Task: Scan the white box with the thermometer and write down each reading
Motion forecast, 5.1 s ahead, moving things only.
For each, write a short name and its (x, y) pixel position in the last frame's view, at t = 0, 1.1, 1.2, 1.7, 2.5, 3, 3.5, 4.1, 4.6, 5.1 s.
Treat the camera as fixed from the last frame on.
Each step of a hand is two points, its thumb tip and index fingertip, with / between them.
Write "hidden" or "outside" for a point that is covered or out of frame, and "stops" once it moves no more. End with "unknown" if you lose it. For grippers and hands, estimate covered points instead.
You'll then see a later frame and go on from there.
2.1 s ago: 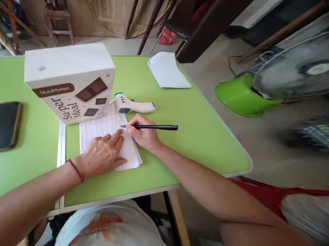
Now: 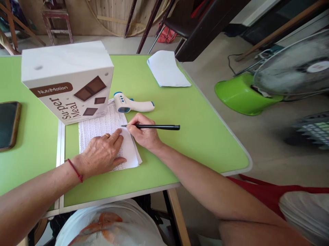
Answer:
white NutriMotion box: (69, 82) (69, 82) (69, 82) (69, 82) (73, 88) (85, 100) (86, 111) (88, 112) stops
white and blue infrared thermometer: (131, 105) (131, 105) (131, 105) (131, 105) (126, 105) (164, 99) (106, 132) (102, 141) (98, 144) (99, 142)
black pen: (151, 126) (152, 126) (152, 126) (130, 135) (134, 126) stops
left hand: (121, 158)/(118, 140) (121, 158)/(118, 140) (121, 158)/(119, 140) (86, 115)/(80, 97) (77, 115)/(66, 95) (82, 125)/(84, 105) (86, 137)/(88, 124) (84, 141)/(89, 125) (83, 140)/(92, 118) (83, 140)/(90, 123)
right hand: (129, 125)/(133, 129) (129, 125)/(133, 128) (130, 126)/(134, 129) (136, 122)/(133, 125) (131, 112)/(128, 102) (141, 122)/(146, 106) (104, 140)/(106, 133) (100, 144)/(101, 141) (96, 147)/(101, 143) (95, 149)/(101, 143)

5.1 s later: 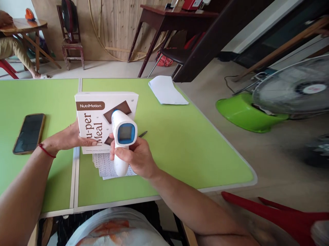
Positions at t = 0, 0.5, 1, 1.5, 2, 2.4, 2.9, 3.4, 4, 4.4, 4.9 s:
white NutriMotion box: (104, 122) (103, 119) (95, 101) (96, 97) stops
white and blue infrared thermometer: (123, 139) (127, 138) (135, 119) (140, 118) stops
black pen: (143, 134) (143, 134) (143, 134) (135, 135) (157, 125) (156, 128) (156, 130) (158, 131) (160, 133) (161, 134) (163, 134)
left hand: (99, 145)/(104, 131) (97, 138)/(99, 123) (94, 122)/(87, 111) (109, 143)/(108, 138) (132, 167)/(134, 149) stops
right hand: (111, 151)/(115, 148) (119, 147)/(120, 145) (135, 125)/(135, 116) (146, 134)/(145, 137) (143, 135)/(146, 135) (140, 135)/(144, 139) stops

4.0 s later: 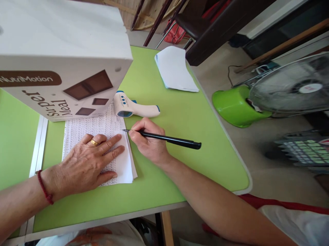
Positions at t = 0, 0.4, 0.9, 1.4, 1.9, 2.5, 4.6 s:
white and blue infrared thermometer: (134, 107) (134, 107) (134, 107) (134, 107) (134, 107) (134, 107) (125, 107)
black pen: (162, 137) (163, 138) (164, 137) (164, 138) (172, 141) (129, 145) (127, 140)
right hand: (132, 131)/(137, 136) (132, 131)/(137, 136) (133, 130)/(137, 136) (133, 130)/(138, 135) (136, 128)/(140, 131) (145, 132)/(140, 135) (129, 116)/(128, 99)

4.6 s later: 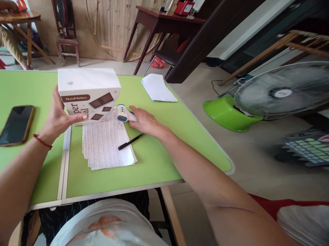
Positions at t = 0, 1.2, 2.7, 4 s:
white NutriMotion box: hidden (103, 114) (104, 114) (75, 89)
white and blue infrared thermometer: (126, 114) (124, 129) (123, 130) (111, 125)
right hand: (130, 122)/(128, 110) (114, 141)/(114, 141) (112, 144)/(114, 140) (114, 135)/(110, 122)

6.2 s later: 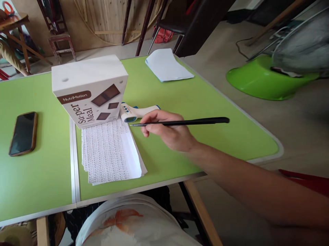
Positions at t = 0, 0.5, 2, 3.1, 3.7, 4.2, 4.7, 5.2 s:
black pen: (180, 122) (159, 127) (148, 130) stops
right hand: (145, 128)/(143, 127) (133, 131)/(135, 129) (128, 132)/(132, 137) stops

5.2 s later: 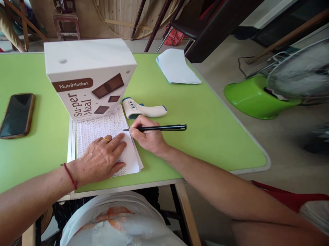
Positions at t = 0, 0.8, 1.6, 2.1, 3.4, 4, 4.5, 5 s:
white NutriMotion box: (91, 80) (91, 80) (97, 85) (111, 108) (112, 107) (112, 105) (102, 93) (93, 82)
white and blue infrared thermometer: (142, 110) (142, 110) (143, 101) (152, 120) (147, 123) (147, 121) (140, 102) (130, 107)
black pen: (155, 128) (127, 149) (117, 147) stops
left hand: (122, 162)/(123, 148) (76, 108)/(44, 87) (97, 112)/(81, 97) (107, 126)/(95, 110) (107, 131)/(99, 110) (105, 126)/(96, 108) unknown
right hand: (131, 129)/(135, 133) (136, 133)/(131, 135) (148, 114)/(144, 102) (138, 143)/(139, 138) (134, 143)/(128, 132) (134, 144)/(129, 132) (138, 117)/(136, 98) (133, 114)/(131, 105)

